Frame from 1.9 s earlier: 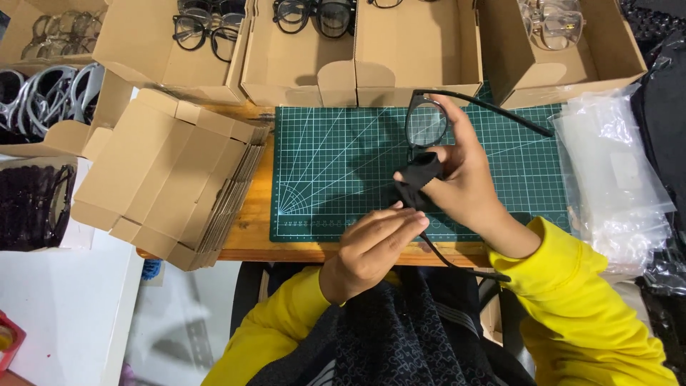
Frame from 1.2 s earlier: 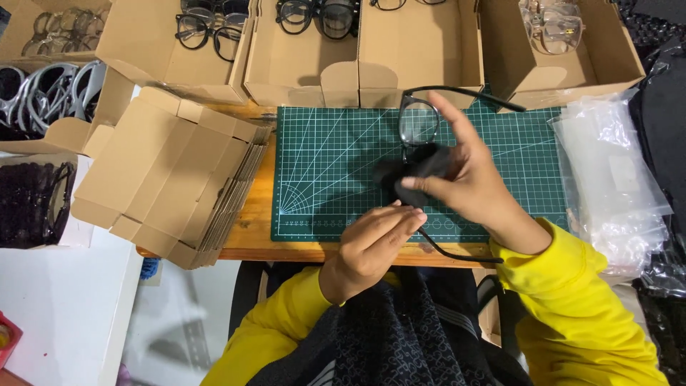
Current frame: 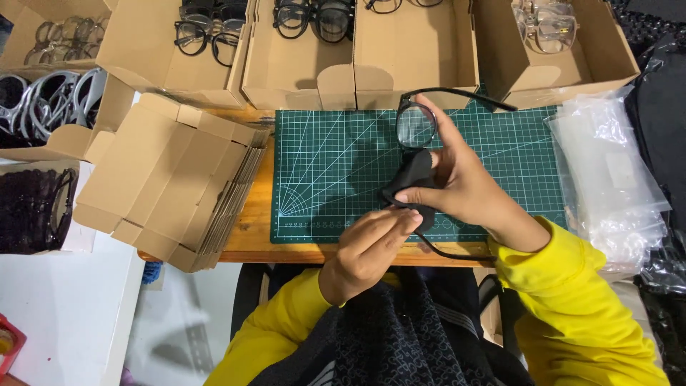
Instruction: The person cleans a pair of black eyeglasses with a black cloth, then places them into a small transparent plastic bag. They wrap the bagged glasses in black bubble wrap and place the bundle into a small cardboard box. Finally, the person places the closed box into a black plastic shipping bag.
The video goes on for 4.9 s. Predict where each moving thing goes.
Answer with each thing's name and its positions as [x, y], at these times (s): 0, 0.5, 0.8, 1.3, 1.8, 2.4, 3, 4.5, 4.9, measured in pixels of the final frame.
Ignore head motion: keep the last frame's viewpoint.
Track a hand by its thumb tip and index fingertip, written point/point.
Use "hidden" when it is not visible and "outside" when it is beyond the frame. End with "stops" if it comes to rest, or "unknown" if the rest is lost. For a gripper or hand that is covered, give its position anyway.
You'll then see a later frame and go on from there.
black eyeglasses: [407, 155] [415, 162] [441, 174] [431, 180] [420, 185] [423, 188] [422, 188] [385, 186] [385, 189]
black cleaning cloth: [412, 187] [465, 138] [476, 133] [468, 140] [452, 142] [538, 120] [534, 120] [482, 177] [439, 200]
left hand: [411, 224]/[424, 218] [412, 219]/[409, 217] [422, 231]/[423, 230] [418, 230]/[419, 226] [399, 230]/[406, 228] [404, 224]/[408, 220] [403, 222]/[407, 218] [427, 232]/[421, 225] [422, 230]/[414, 226]
right hand: [396, 204]/[418, 97] [472, 129]/[494, 103] [480, 126]/[501, 97] [483, 129]/[497, 114] [455, 137]/[456, 113] [561, 118]/[583, 101] [554, 118]/[570, 96] [495, 165]/[527, 68] [444, 201]/[455, 113]

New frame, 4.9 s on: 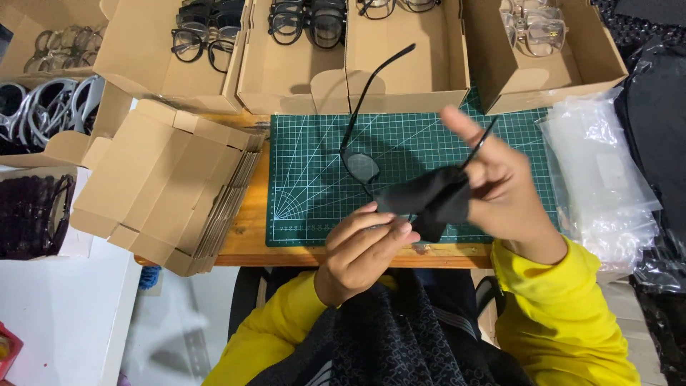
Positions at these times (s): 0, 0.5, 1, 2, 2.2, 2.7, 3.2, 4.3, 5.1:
black eyeglasses: [377, 189] [373, 193] [378, 196] [432, 216] [440, 226] [413, 188] [414, 188] [418, 190] [441, 195]
black cleaning cloth: [431, 199] [430, 197] [473, 149] [506, 195] [518, 192] [466, 168] [465, 171] [459, 159] [476, 157]
left hand: [416, 229]/[407, 225] [420, 232]/[410, 230] [426, 234]/[420, 234] [385, 214]/[378, 197] [394, 228]/[388, 225] [367, 239]/[366, 227] [367, 238]/[367, 222] [366, 239]/[368, 222] [399, 248]/[394, 233]
right hand: [435, 200]/[444, 113] [433, 196]/[429, 129] [493, 137]/[487, 86] [510, 199]/[488, 142] [525, 187]/[489, 134] [500, 136]/[493, 133] [473, 177]/[479, 145] [487, 144]/[484, 142] [467, 155]/[509, 147]

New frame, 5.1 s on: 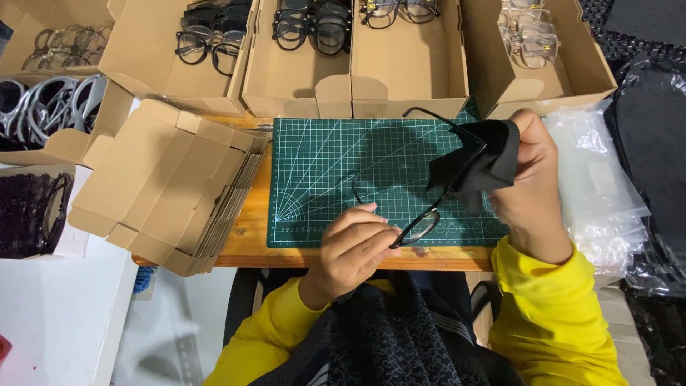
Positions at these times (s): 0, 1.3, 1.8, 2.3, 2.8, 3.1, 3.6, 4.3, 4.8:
black cleaning cloth: [478, 161] [469, 161] [472, 160] [472, 160] [475, 168] [474, 167] [486, 162] [473, 174] [485, 161]
left hand: [402, 249]/[397, 234] [394, 236]/[391, 223] [393, 231]/[391, 223] [387, 231]/[390, 223] [397, 238]/[396, 229] [397, 239]/[396, 228] [386, 236]/[387, 226] [386, 232]/[389, 221] [388, 224]/[392, 211]
right hand: [469, 159]/[509, 152] [454, 187]/[485, 95] [452, 175]/[491, 93] [449, 178]/[490, 94] [458, 182]/[490, 94] [453, 182]/[491, 94] [473, 168]/[492, 113] [463, 185]/[489, 126] [457, 166]/[492, 123]

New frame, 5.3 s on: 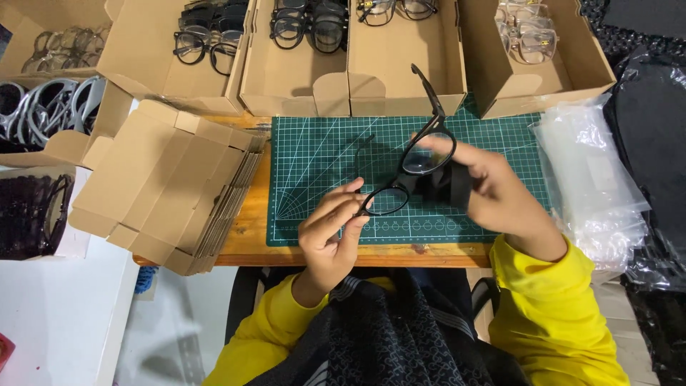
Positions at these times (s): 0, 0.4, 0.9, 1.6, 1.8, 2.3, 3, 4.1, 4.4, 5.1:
black eyeglasses: [404, 178] [413, 179] [400, 184] [400, 197] [409, 199] [415, 196] [417, 192] [415, 188] [406, 186] [418, 193]
black cleaning cloth: [442, 184] [421, 208] [397, 216] [409, 206] [395, 210] [400, 206] [402, 206] [411, 201] [398, 205] [408, 204]
right hand: [434, 188]/[415, 145] [409, 210]/[417, 144] [372, 233]/[438, 150] [382, 226]/[455, 155] [377, 226]/[443, 153] [370, 225]/[436, 142] [377, 221]/[434, 145] [375, 216]/[427, 143] [373, 219]/[425, 142] [380, 215]/[440, 142]

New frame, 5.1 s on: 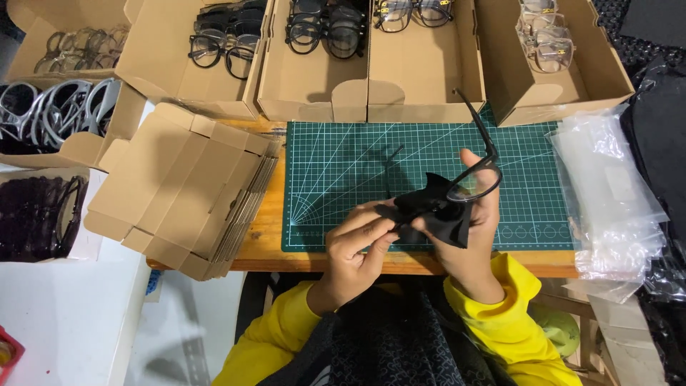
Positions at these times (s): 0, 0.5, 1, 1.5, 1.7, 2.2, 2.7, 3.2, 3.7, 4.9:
black eyeglasses: [444, 199] [446, 202] [454, 207] [443, 199] [443, 200] [443, 199] [442, 199] [442, 199] [445, 200] [430, 194]
black cleaning cloth: [433, 211] [433, 210] [433, 204] [432, 210] [432, 210] [436, 211] [436, 209] [428, 214] [428, 215] [435, 174]
right hand: [404, 221]/[466, 149] [398, 227]/[466, 150] [407, 229]/[454, 149] [390, 230]/[454, 148] [395, 227]/[462, 149] [394, 227]/[467, 143] [404, 220]/[455, 149] [401, 226]/[429, 179] [397, 226]/[427, 178] [454, 197]/[443, 166]

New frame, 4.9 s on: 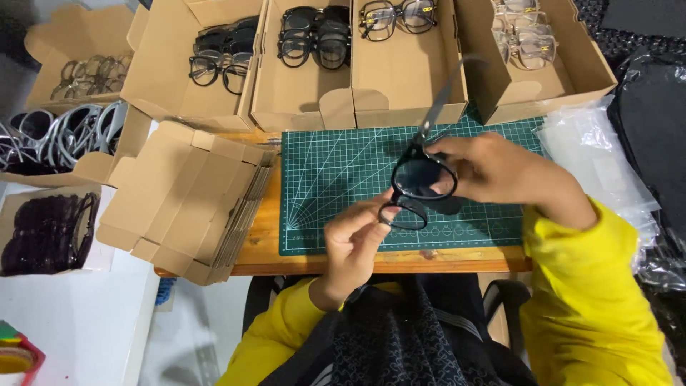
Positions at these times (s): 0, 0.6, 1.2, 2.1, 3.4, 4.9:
black eyeglasses: [409, 193] [410, 170] [410, 126] [396, 153] [407, 142] [661, 205]
black cleaning cloth: [422, 175] [437, 177] stops
left hand: [388, 223]/[394, 214] [380, 193]/[355, 147] [376, 126]/[379, 88] [352, 129]/[359, 120] [358, 132]/[364, 126] [482, 214]/[504, 199]
right hand: [437, 195]/[425, 166] [480, 103]/[461, 117] [499, 100]/[480, 113] [481, 101]/[490, 95] [449, 134]/[444, 135] [660, 219]/[683, 225]

